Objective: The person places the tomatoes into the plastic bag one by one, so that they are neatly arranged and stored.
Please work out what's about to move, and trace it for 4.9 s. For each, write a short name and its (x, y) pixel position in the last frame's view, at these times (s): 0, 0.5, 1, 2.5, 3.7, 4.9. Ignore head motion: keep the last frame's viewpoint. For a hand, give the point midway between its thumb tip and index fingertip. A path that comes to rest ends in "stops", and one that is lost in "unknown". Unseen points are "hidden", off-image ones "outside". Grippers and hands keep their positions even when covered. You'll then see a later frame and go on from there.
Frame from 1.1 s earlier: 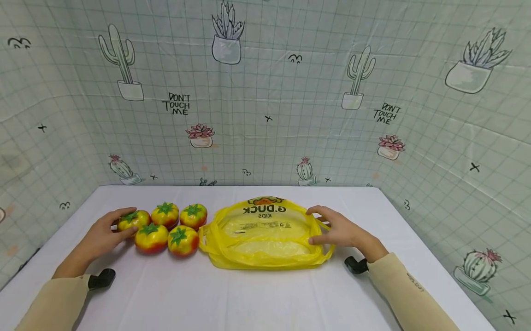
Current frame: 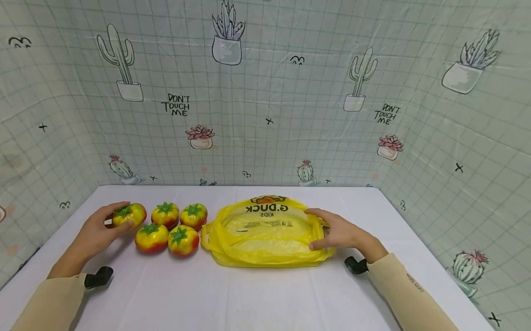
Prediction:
yellow-red tomato: (129, 217) (133, 208) (143, 206) (198, 217) (249, 219) (272, 217)
left hand: (137, 211) (140, 205) (151, 203) (205, 216) (256, 218) (278, 216)

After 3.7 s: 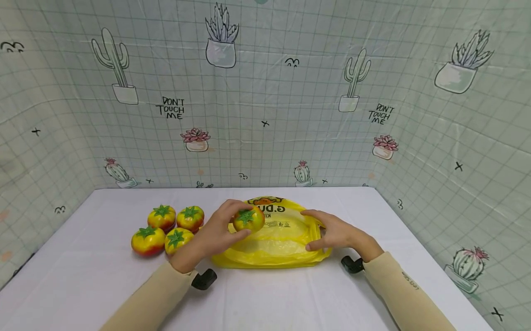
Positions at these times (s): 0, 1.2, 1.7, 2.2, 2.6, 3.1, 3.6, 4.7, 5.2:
yellow-red tomato: (248, 220) (270, 217) (278, 216) (281, 218) stops
left hand: (255, 219) (276, 216) (282, 216) (287, 216) (289, 218) (289, 217) (289, 217) (267, 221) (249, 230)

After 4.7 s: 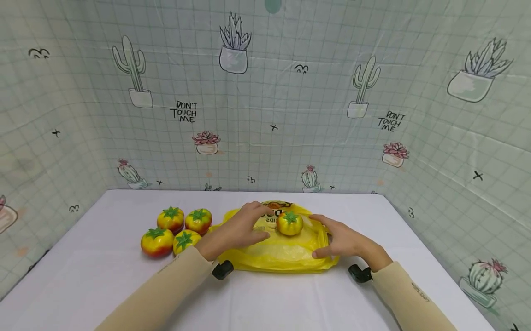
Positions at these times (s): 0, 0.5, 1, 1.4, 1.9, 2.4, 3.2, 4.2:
left hand: (274, 224) (256, 232) (226, 232) (203, 233) (181, 230) (174, 232) (170, 233) (169, 236)

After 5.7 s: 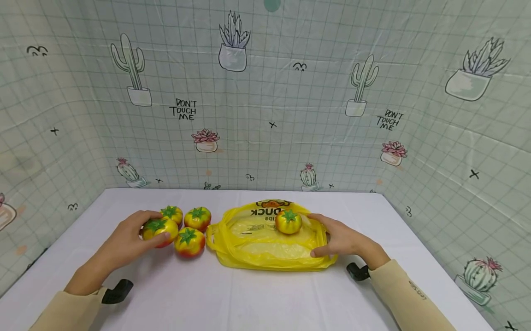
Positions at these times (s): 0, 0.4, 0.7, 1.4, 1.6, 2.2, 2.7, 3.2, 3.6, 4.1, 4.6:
yellow-red tomato: (159, 232) (169, 233) (174, 232) (197, 223) (204, 225) (229, 221) (247, 221) (255, 217) (260, 217) (262, 218) (265, 219)
left hand: (171, 225) (180, 226) (185, 227) (209, 220) (216, 220) (239, 217) (256, 217) (264, 214) (268, 214) (270, 215) (272, 217)

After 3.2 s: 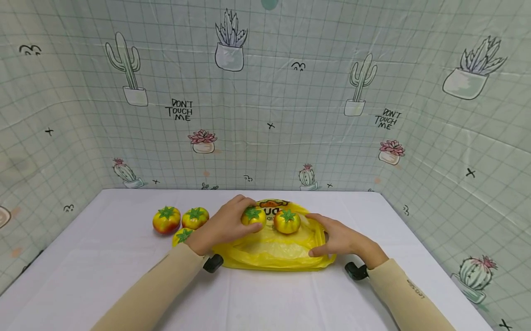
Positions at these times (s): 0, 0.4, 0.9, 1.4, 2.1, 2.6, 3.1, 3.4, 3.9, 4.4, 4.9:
yellow-red tomato: (253, 218) (258, 218) (260, 218) (263, 219) stops
left hand: (262, 215) (266, 214) (269, 216) (271, 217) (277, 217) (278, 217) (276, 217) (272, 215) (264, 220) (260, 228) (245, 226)

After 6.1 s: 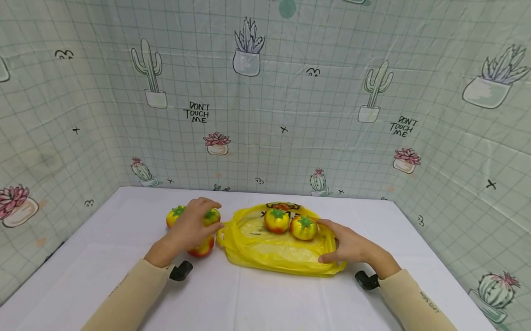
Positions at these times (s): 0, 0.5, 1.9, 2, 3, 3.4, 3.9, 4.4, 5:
yellow-red tomato: (178, 218) hidden (181, 217) (181, 217) (181, 212) (188, 206) (200, 205) (213, 210) (220, 216)
left hand: (226, 216) (211, 209) (191, 213) (191, 213) (191, 208) (197, 204) (211, 204) (224, 210) (232, 215)

